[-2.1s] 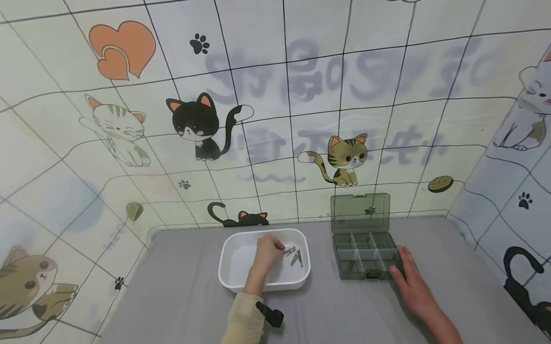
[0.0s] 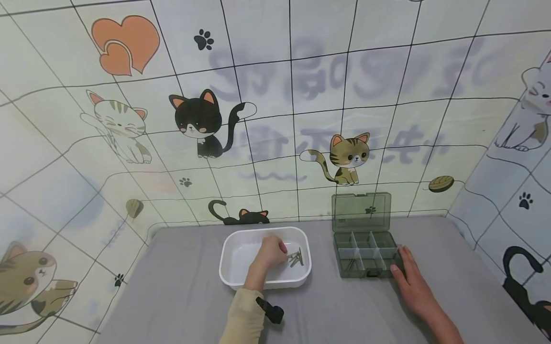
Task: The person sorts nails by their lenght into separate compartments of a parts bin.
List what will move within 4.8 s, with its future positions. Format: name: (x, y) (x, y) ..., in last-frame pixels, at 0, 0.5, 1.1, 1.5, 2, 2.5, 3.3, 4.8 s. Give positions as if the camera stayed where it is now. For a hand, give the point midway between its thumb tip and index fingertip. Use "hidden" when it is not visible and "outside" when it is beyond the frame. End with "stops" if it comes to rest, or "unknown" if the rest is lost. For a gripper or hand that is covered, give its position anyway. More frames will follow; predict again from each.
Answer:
long metal nail: (293, 254) (294, 255) (294, 250) (299, 243) (309, 239) (317, 240) (333, 247) (350, 255)
left hand: (290, 257) (291, 258) (290, 253) (295, 246) (304, 241) (313, 242) (329, 250) (349, 256)

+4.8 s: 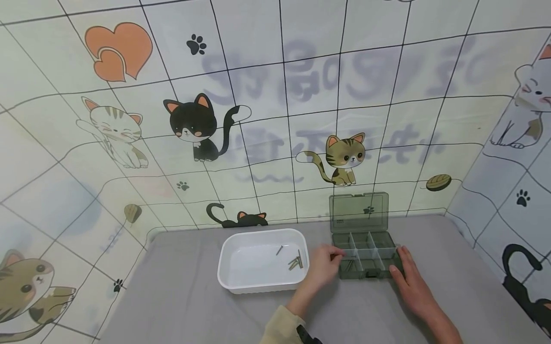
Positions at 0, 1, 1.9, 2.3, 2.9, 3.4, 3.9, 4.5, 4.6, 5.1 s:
left hand: (347, 257) (338, 250) (299, 238) (293, 242) (306, 257) (305, 263) (302, 259) stops

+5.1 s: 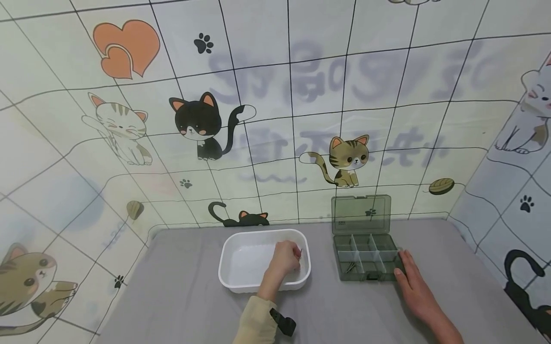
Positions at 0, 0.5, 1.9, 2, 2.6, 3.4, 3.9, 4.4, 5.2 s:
long metal nail: (300, 252) (299, 254) (296, 243) (296, 243) (300, 239) (317, 243) (330, 246) (339, 248) (349, 257)
left hand: (301, 262) (297, 262) (294, 248) (295, 248) (297, 243) (316, 246) (329, 248) (338, 251) (348, 258)

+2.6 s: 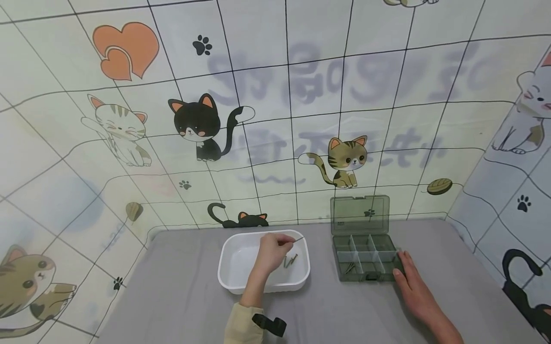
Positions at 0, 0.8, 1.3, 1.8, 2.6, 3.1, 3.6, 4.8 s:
long metal nail: (299, 240) (316, 243) (329, 246) (338, 249) (348, 257) (351, 266) hidden hidden
left hand: (296, 243) (315, 246) (328, 248) (337, 251) (347, 259) (350, 259) (340, 250) (302, 243)

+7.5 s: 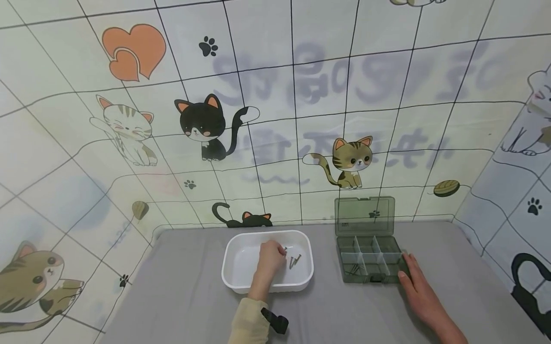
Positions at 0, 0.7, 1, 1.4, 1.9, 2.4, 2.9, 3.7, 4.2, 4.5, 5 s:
short metal nail: (285, 251) (289, 249) (290, 248) (291, 247) (294, 240) (309, 237) (326, 242) (352, 252) (364, 256) (369, 259) hidden
left hand: (287, 258) (290, 254) (290, 253) (292, 251) (294, 243) (309, 241) (325, 247) (351, 256) (365, 258) (369, 259) (374, 260)

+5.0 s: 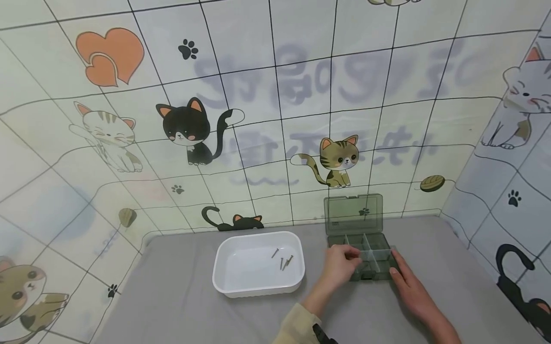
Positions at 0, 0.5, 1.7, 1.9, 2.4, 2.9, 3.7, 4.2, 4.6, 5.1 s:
left hand: (364, 258) (360, 254) (307, 239) (301, 240) (288, 241) (283, 250) (276, 252) stops

